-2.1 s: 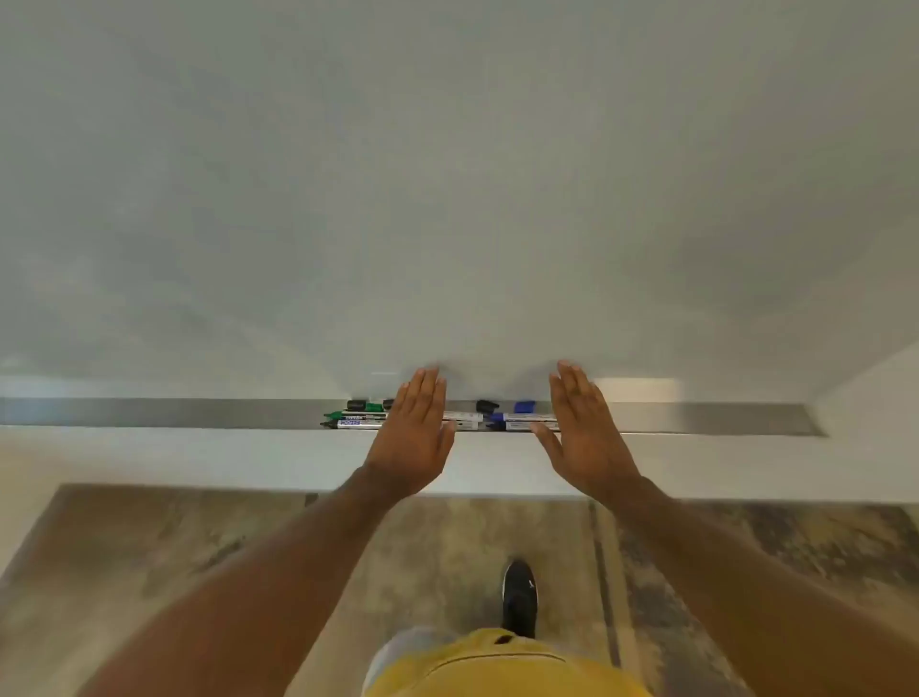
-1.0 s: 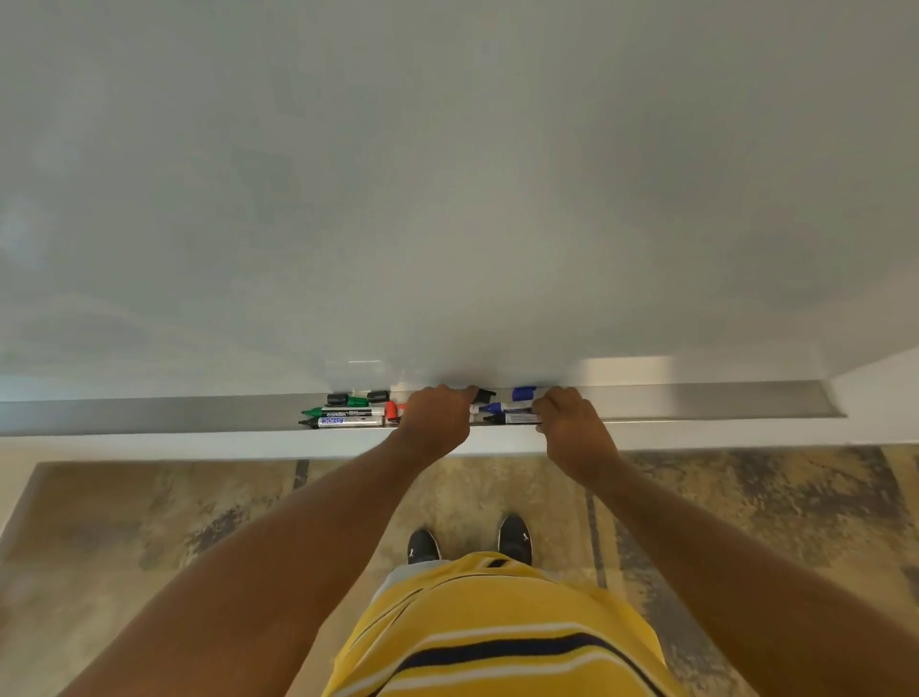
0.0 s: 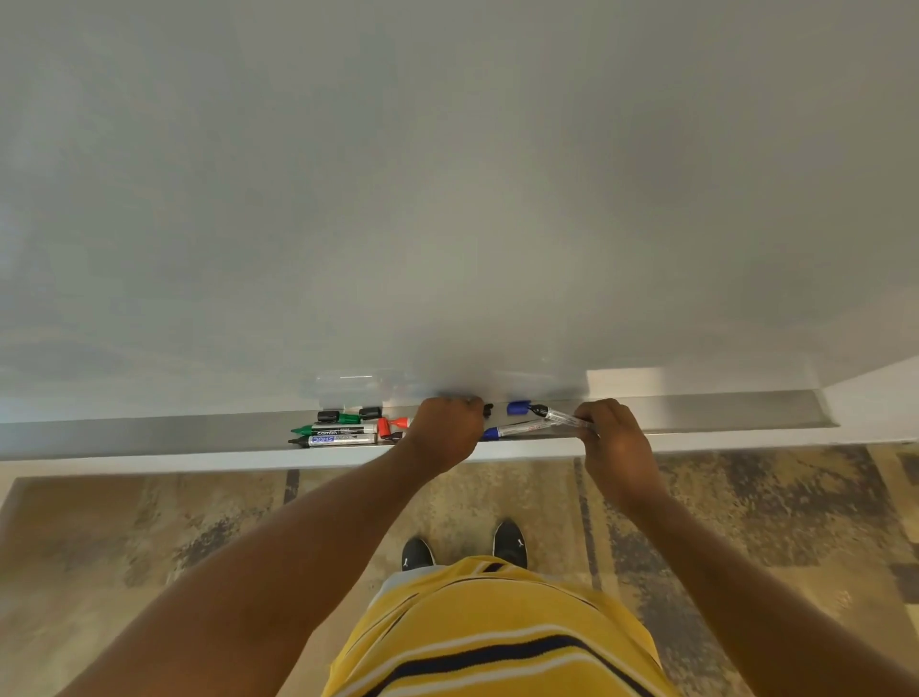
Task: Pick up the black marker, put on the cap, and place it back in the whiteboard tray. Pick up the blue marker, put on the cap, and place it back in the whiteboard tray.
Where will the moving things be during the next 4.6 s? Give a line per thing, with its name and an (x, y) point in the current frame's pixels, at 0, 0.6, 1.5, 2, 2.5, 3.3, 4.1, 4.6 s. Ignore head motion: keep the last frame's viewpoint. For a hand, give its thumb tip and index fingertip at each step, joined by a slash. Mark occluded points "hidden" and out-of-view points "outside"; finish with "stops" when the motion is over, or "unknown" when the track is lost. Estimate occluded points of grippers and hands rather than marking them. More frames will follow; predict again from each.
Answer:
black marker with white barrel: (563, 417) (547, 402) (521, 396) (520, 398) (533, 419) (533, 427) stops
black marker cap: (487, 410) (480, 412) (473, 402) (477, 401) (498, 426) (491, 430) stops
blue marker with white barrel: (517, 428) (517, 428) (517, 428) (517, 428) (517, 428) (515, 432) (587, 440) (600, 439)
left hand: (473, 417)/(465, 410) (468, 419)/(476, 408) (452, 401)/(468, 389) (460, 390)/(477, 406) (455, 406)/(464, 417) (459, 412)/(467, 419) (499, 421)/(503, 413) (509, 418)/(508, 417)
right hand: (585, 432)/(579, 419) (571, 412)/(565, 393) (550, 402)/(537, 385) (548, 400)/(537, 382) (556, 421)/(546, 408) (541, 443)/(535, 435) (608, 453)/(605, 441) (618, 455)/(612, 443)

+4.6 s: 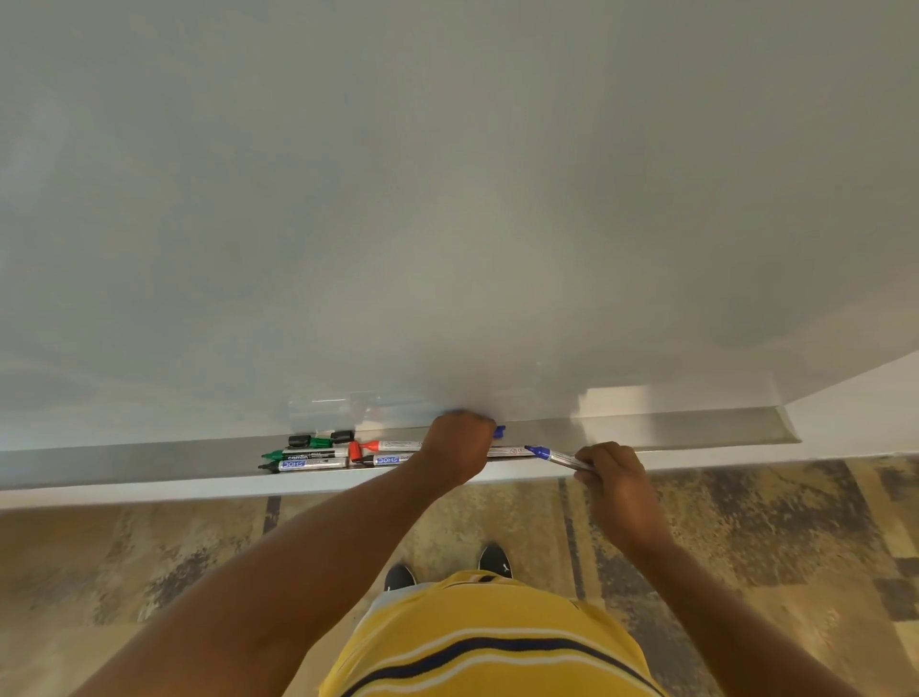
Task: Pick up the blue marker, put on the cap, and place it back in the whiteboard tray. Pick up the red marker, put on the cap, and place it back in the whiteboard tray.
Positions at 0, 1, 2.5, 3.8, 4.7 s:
blue marker with white barrel: (566, 458) (485, 424) (492, 439) (492, 449) (492, 449)
blue marker cap: (498, 431) (418, 419) (460, 441) (447, 449) (447, 449)
red marker: (399, 446) (399, 446) (399, 446) (364, 449) (381, 442)
left hand: (480, 439)/(480, 438) (415, 420)/(432, 403) (373, 457)/(384, 457) (330, 460)/(349, 452) (344, 445)/(348, 446)
right hand: (585, 474)/(579, 462) (527, 429)/(517, 408) (530, 455)/(512, 434) (422, 452)/(406, 434) (445, 448)/(428, 426)

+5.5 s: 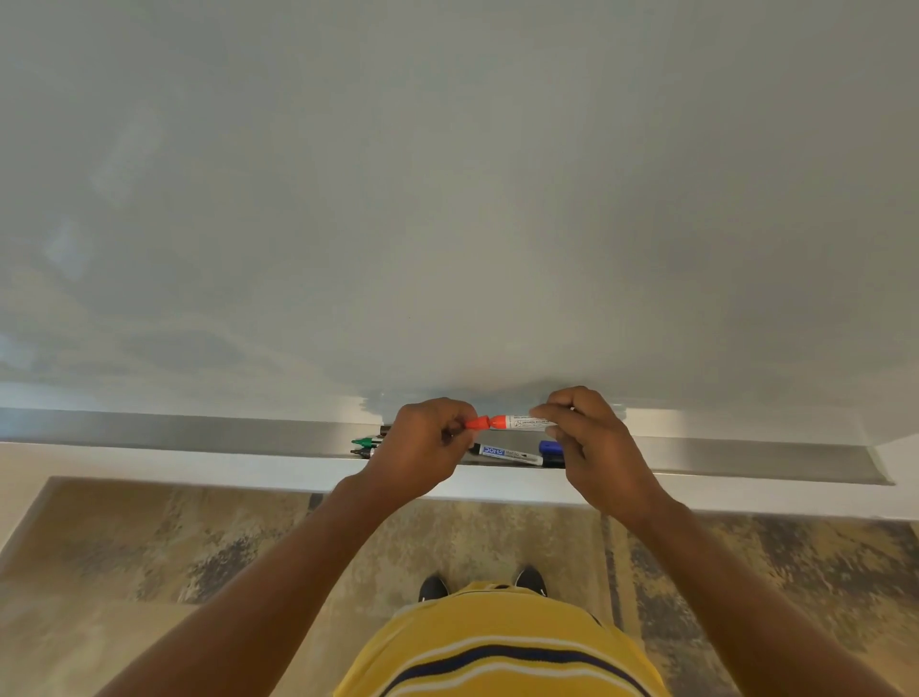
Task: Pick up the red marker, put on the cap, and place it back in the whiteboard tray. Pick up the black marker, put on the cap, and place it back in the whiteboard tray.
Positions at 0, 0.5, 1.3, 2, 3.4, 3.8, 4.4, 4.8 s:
red marker: (527, 423) (525, 421) (505, 435) (493, 440) (502, 459) stops
red marker cap: (477, 423) (489, 420) (475, 431) (465, 437) (463, 455) stops
black marker with white barrel: (504, 454) (504, 454) (504, 454) (504, 454) (508, 435) (518, 416) (515, 413) (517, 409)
black marker cap: (430, 431) (430, 431) (430, 431) (431, 433) (446, 430) (456, 412) (470, 411) (479, 409)
left hand: (474, 432)/(484, 422) (469, 418)/(488, 413) (409, 440)/(417, 446) (403, 447)/(421, 437) (443, 431)/(440, 432) (441, 412)/(451, 402) (450, 409)/(463, 399) (456, 409)/(469, 398)
right hand: (563, 433)/(536, 410) (560, 426)/(539, 407) (531, 456)/(518, 439) (529, 467)/(514, 452) (523, 451)/(514, 435) (541, 429)/(527, 411) (537, 424)/(523, 405) (540, 413)/(525, 398)

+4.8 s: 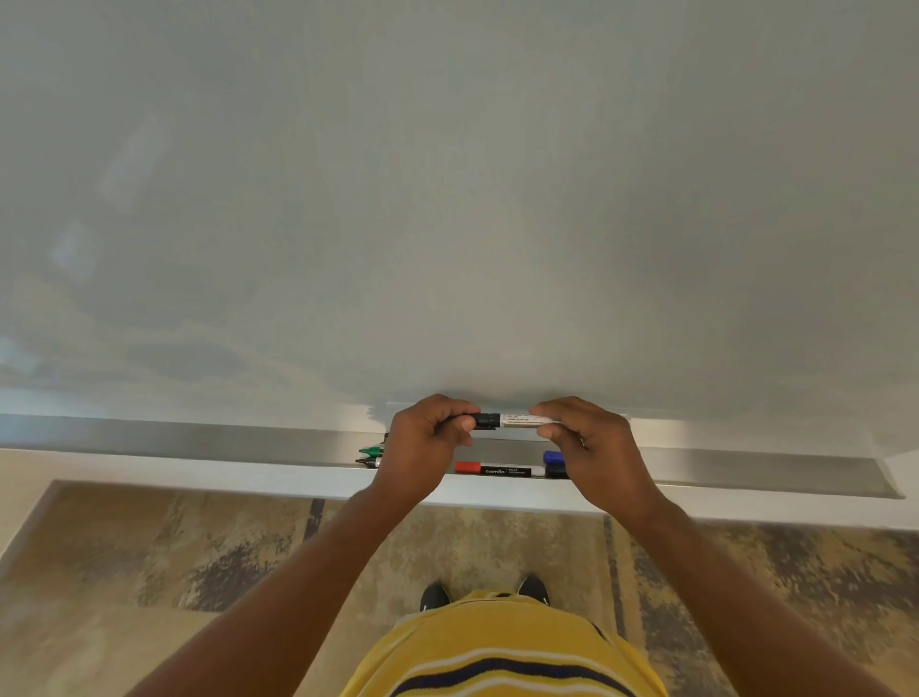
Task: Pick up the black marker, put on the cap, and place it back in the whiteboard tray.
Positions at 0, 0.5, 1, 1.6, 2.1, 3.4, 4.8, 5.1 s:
black marker with white barrel: (523, 421) (512, 425) (505, 447) (514, 453) (516, 450) (447, 459) stops
black marker cap: (484, 421) (477, 424) (468, 446) hidden hidden (450, 456) stops
black marker with white barrel: (369, 463) (369, 463) (369, 463) (369, 463) (369, 463) (337, 464) (407, 433) (394, 430)
black marker cap: hidden hidden (395, 438) (395, 438) (395, 438) (395, 438) (386, 448) (428, 447)
left hand: (460, 420)/(474, 409) (459, 424)/(471, 414) (454, 449)/(461, 453) (464, 463)/(479, 455) (465, 466)/(484, 457) (339, 452)/(353, 432) (397, 445)/(408, 460) (418, 452)/(436, 454)
right hand: (546, 426)/(531, 411) (531, 433)/(519, 414) (607, 470)/(583, 439) (609, 478)/(587, 450) (610, 473)/(583, 445) (430, 470)/(418, 458) (456, 462)/(448, 457) (438, 453)/(427, 439)

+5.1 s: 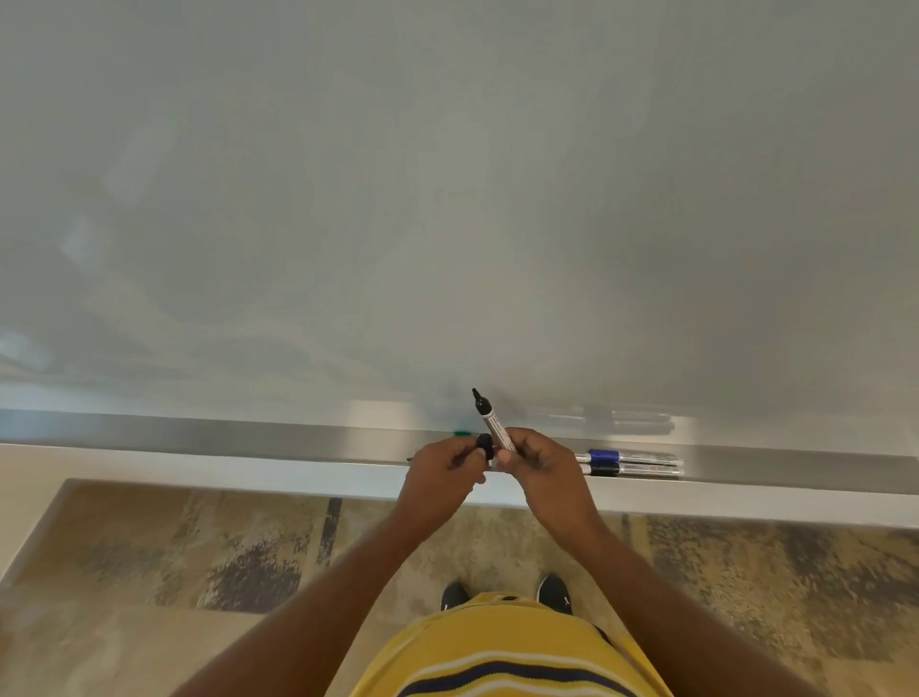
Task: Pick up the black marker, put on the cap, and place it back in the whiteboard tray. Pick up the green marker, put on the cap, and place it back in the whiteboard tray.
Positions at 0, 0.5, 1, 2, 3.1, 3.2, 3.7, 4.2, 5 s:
black marker with white barrel: (495, 425) (516, 411) (537, 420) (503, 410) (435, 454) (448, 459) (476, 462) stops
black marker cap: (484, 444) (477, 432) (468, 413) (462, 412) (407, 452) (415, 457) hidden hidden hidden
green marker: (463, 454) (463, 454) (463, 454) (463, 454) (475, 454) (496, 448) (537, 445) (545, 448) (510, 417)
green marker cap: (462, 434) (462, 434) (462, 434) (462, 434) (462, 434) (462, 434) (462, 436) (471, 438) (489, 443)
left hand: (477, 450)/(493, 451) (466, 436)/(475, 425) (457, 417)/(465, 402) (444, 415)/(455, 404) (394, 457)/(403, 446) (400, 459)/(411, 451) (442, 450)/(448, 446) (468, 442)/(461, 453) (492, 452)/(499, 437)
right hand: (499, 450)/(489, 436) (537, 435)/(529, 407) (574, 435)/(558, 408) (538, 424)/(526, 397) (522, 474)/(495, 449) (537, 472)/(515, 444) (572, 473)/(558, 449) (578, 474)/(564, 453) (519, 444)/(506, 426)

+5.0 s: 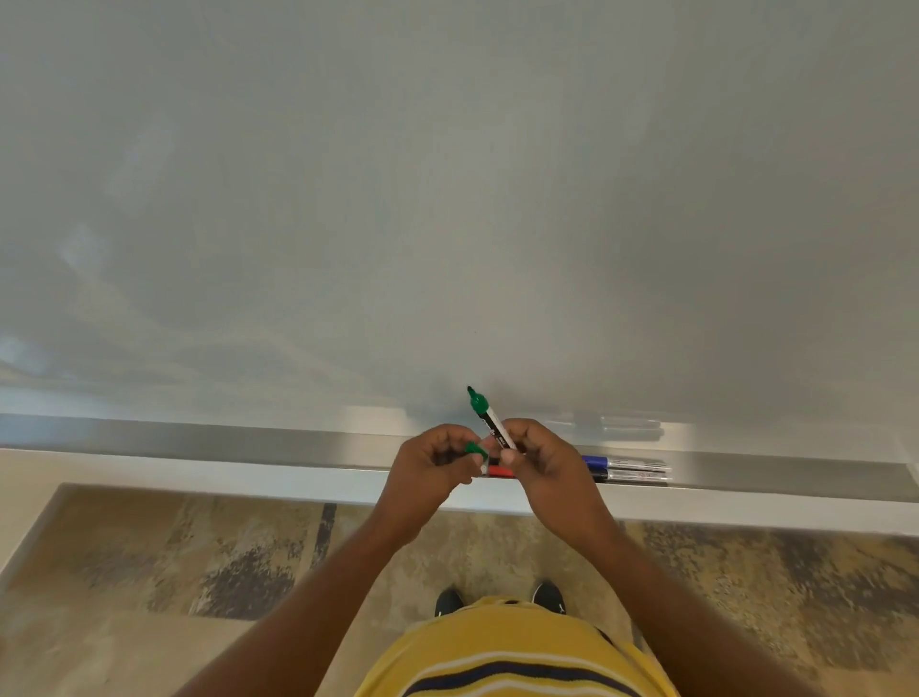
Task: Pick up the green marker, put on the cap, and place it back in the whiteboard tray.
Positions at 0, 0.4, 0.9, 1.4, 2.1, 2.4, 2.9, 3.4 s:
green marker: (494, 423) (537, 422) (519, 425) (507, 420) (451, 449) (451, 458) (465, 459) (465, 459)
green marker cap: (474, 448) (461, 422) (481, 425) (472, 418) (417, 443) (420, 454) hidden hidden
left hand: (477, 457)/(483, 443) (450, 429)/(458, 416) (463, 427)/(473, 413) (453, 418)/(467, 408) (407, 452)/(416, 457) (406, 453)/(418, 454) (432, 465)/(448, 459) (434, 466)/(451, 457)
right hand: (503, 450)/(490, 432) (584, 434)/(564, 410) (564, 434)/(543, 410) (557, 435)/(533, 408) (585, 465)/(571, 447) (580, 466)/(566, 451) (551, 478)/(533, 457) (629, 484)/(607, 460)

